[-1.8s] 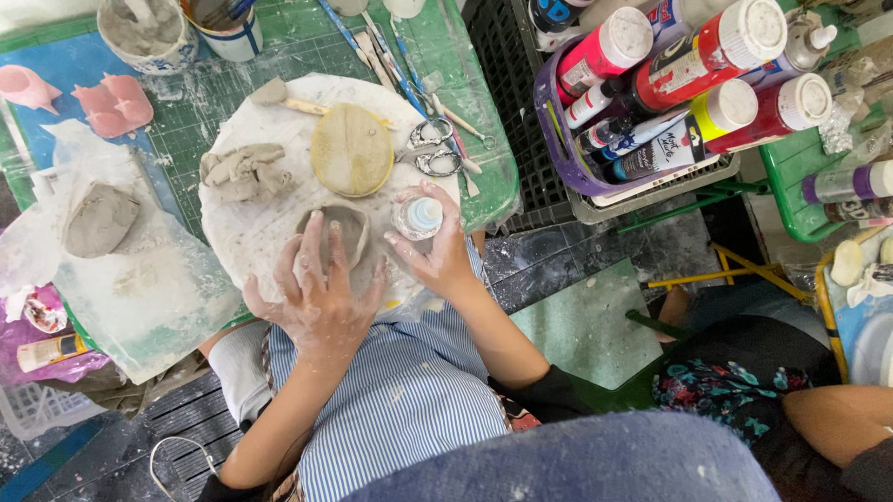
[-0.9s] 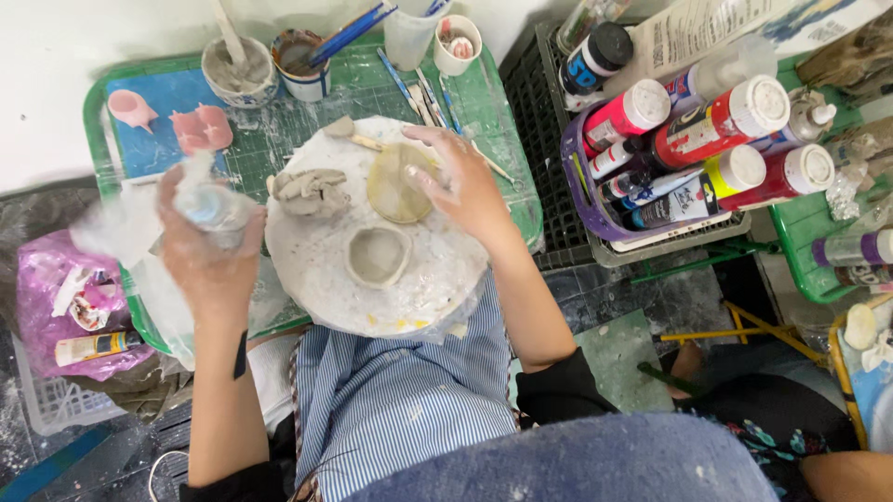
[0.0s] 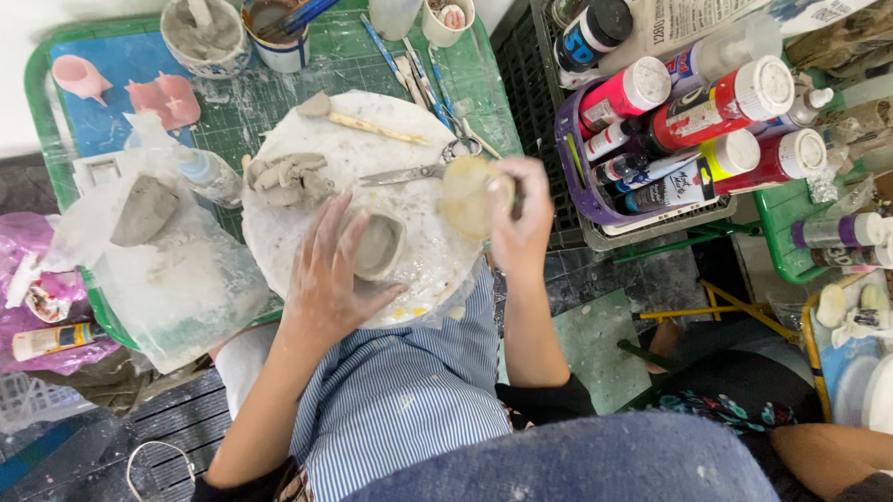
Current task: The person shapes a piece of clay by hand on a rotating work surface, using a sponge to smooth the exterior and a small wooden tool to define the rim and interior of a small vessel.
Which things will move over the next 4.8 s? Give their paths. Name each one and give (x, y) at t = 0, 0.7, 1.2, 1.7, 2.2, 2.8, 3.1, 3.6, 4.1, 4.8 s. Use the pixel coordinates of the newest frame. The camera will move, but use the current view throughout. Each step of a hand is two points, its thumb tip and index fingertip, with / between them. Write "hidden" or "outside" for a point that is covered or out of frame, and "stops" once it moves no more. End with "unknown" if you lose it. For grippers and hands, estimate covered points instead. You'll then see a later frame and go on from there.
round yellow sponge: (473, 197) (427, 211) (445, 247) (426, 259) (454, 255) (431, 269) (442, 259) (435, 265) (463, 251) (466, 252)
small grey clay bowl: (373, 244) (368, 240) (372, 240) (378, 238) (385, 236) (387, 232) (390, 233) (393, 232) (394, 235) (414, 224)
lump of grey clay scraps: (287, 179) (287, 179) (287, 179) (287, 179) (287, 179) (287, 179) (287, 179) (287, 179) (287, 179) (311, 231)
left hand: (400, 287)/(358, 214) (396, 276)/(331, 181) (392, 285)/(377, 232) (379, 269)/(391, 244) (392, 272)/(400, 245) (399, 268)/(394, 254) (398, 268)/(394, 251) (401, 268)/(398, 248) (394, 283)/(384, 247) (340, 263)/(299, 212)
right hand: (495, 182)/(499, 166) (424, 223)/(432, 187) (449, 261)/(443, 228) (414, 261)/(431, 241) (443, 254)/(455, 242) (415, 264)/(425, 253) (433, 260)/(442, 243) (420, 261)/(431, 255) (448, 247)/(459, 234) (454, 250)/(465, 236)

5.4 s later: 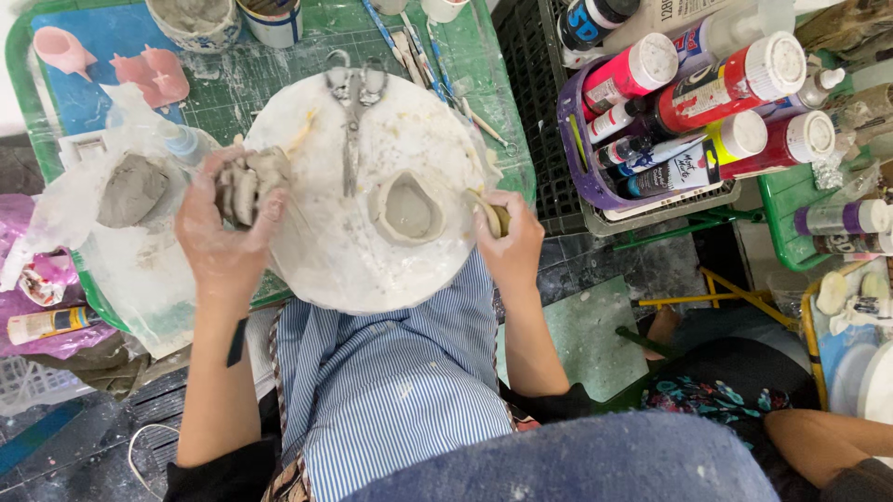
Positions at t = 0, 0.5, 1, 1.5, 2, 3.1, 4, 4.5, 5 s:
round yellow sponge: (490, 216) (437, 269) (489, 212) (426, 197) (439, 168) (440, 163) (452, 175) (458, 174) (460, 176)
small grey clay bowl: (407, 208) (407, 208) (407, 208) (380, 144) (376, 138) (373, 138) (389, 139) (398, 137) (402, 136)
lump of grey clay scraps: (251, 184) (310, 217) (373, 262) (417, 239) stops
left hand: (281, 196)/(238, 162) (341, 224)/(299, 188) (377, 245)/(360, 202) (386, 200)/(380, 181) (386, 202)/(383, 184) (388, 210)/(385, 185) (404, 195)/(390, 179) (395, 207)/(386, 177) (417, 182)/(382, 160)
right hand: (479, 208)/(491, 196) (426, 261)/(433, 252) (482, 208)/(490, 196) (427, 209)/(430, 190) (429, 176)/(443, 164) (434, 175)/(455, 163) (433, 173)/(447, 167) (439, 170)/(452, 167) (440, 170)/(453, 168)

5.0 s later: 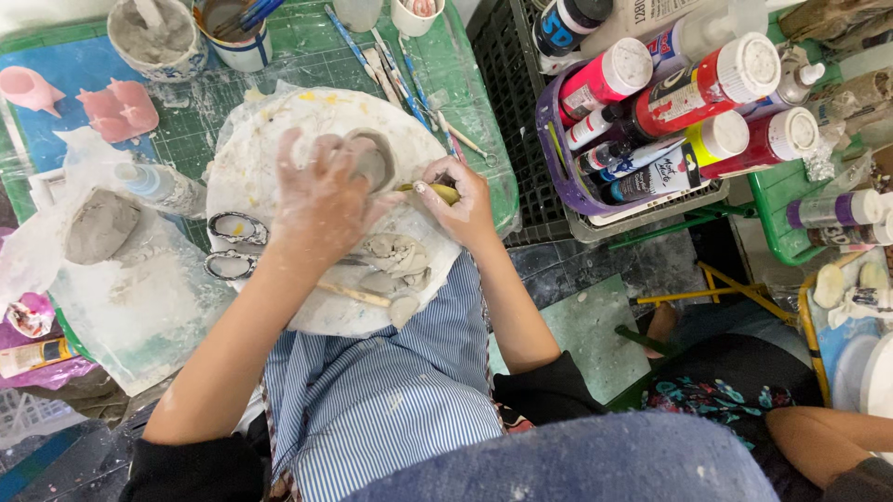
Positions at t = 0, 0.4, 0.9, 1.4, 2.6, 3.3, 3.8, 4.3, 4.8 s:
round yellow sponge: (434, 191) (417, 197) (405, 203) (403, 203) (406, 214) (385, 271) stops
small grey clay bowl: (364, 160) (360, 166) (354, 168) (355, 166) (357, 172) (362, 182) stops
left hand: (394, 198)/(357, 177) (353, 220)/(356, 203) (367, 225)/(354, 203) (362, 220)/(354, 199) (354, 226)/(309, 154) (349, 174)/(349, 137) (356, 160)/(356, 137) (321, 153)/(310, 119) (322, 228)/(299, 165)
right hand: (417, 184)/(429, 181) (413, 190)/(425, 184) (415, 192)/(427, 185) (415, 192)/(427, 186) (419, 184)/(422, 158) (413, 214)/(400, 170) (408, 223)/(400, 176) (411, 226)/(403, 177) (407, 246)/(410, 188)

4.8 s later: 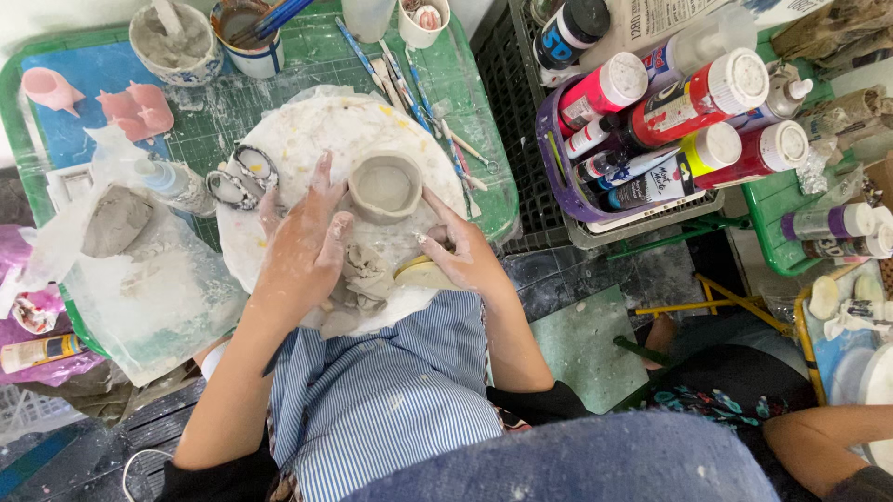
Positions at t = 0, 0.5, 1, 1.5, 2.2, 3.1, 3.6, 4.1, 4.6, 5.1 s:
round yellow sponge: (421, 272) (421, 272) (421, 272) (421, 272) (421, 272) (395, 160) (396, 147) stops
small grey clay bowl: (385, 185) (385, 185) (387, 187) (396, 193) (400, 215) stops
lump of grey clay scraps: (363, 276) (363, 276) (363, 276) (363, 276) (338, 276) (255, 232) (430, 269) (498, 223) (511, 218) (485, 222)
metal scissors: (250, 185) (250, 185) (250, 185) (250, 185) (250, 185) (250, 185) (250, 185) (250, 185) (250, 185) (306, 128)
wooden modelling tool: (353, 287) (353, 287) (353, 287) (353, 287) (353, 287) (353, 287) (353, 287) (272, 230) (253, 164) (236, 107)
left hand: (342, 222)/(322, 161) (351, 221)/(345, 179) (373, 232)/(355, 162) (403, 253)/(399, 220) (362, 300)/(351, 239) (202, 206)/(240, 178) (360, 310)/(345, 246) (272, 195)/(232, 158) (282, 132)/(255, 122) (308, 161)/(276, 108)
right hand: (422, 243)/(425, 186) (419, 220)/(427, 160) (425, 217)/(423, 164) (427, 241)/(433, 176) (439, 257)/(442, 195) (422, 124)/(413, 103) (405, 261)/(401, 241) (534, 206)/(517, 202) (543, 231)/(537, 201) (534, 211)/(490, 218)

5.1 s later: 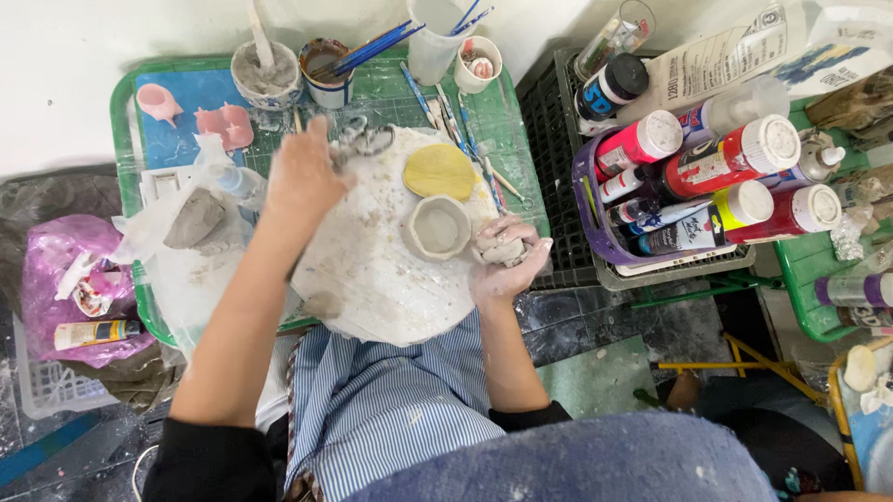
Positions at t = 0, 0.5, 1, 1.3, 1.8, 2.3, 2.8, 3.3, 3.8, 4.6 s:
lump of grey clay scraps: (502, 245) (509, 237) (345, 284) (300, 205) (342, 215) (320, 183) stops
metal scissors: (356, 144) (329, 137) (310, 133) stops
left hand: (347, 176)/(325, 129) (367, 159)/(346, 121) (388, 305)/(370, 243) (352, 242)/(311, 178) (369, 237)/(354, 180) (423, 266)/(391, 208) (432, 241)/(387, 181) (413, 206)/(403, 179) (425, 198)/(413, 157) (439, 266)/(419, 221)
right hand: (549, 240)/(507, 242) (559, 226)/(519, 237) (418, 348)/(399, 263) (429, 261)/(447, 218) (409, 246)/(471, 177) (500, 215)/(514, 182) (458, 213)/(471, 177) (449, 205)/(457, 178) (441, 200)/(446, 182) (466, 231)/(458, 207)

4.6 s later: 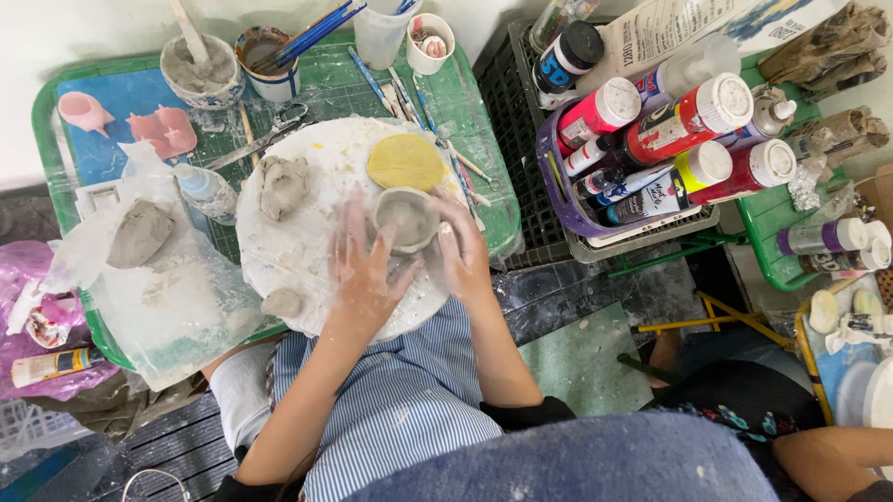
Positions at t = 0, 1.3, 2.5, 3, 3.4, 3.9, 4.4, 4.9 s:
round yellow sponge: (405, 162) (405, 162) (405, 162) (405, 162) (403, 159) (398, 158) (370, 158) (370, 158)
lump of grey clay scraps: (283, 185) (283, 185) (283, 185) (283, 185) (283, 185) (283, 185) (283, 185) (350, 211)
small grey clay piece: (282, 303) (282, 303) (282, 303) (282, 303) (282, 303) (272, 302) (257, 310) (258, 252)
left hand: (418, 265)/(392, 221) (409, 258)/(376, 215) (431, 260)/(347, 197) (420, 262)/(357, 184) (418, 260)/(361, 185) (318, 321)/(285, 276) (290, 304)/(272, 284) (276, 251)/(252, 217)
right hand: (442, 227)/(432, 203) (449, 215)/(430, 201) (451, 201)/(442, 168) (466, 188)/(447, 163) (421, 171)/(428, 131) (422, 136)/(420, 108) (321, 225)/(279, 174) (388, 192)/(343, 171)

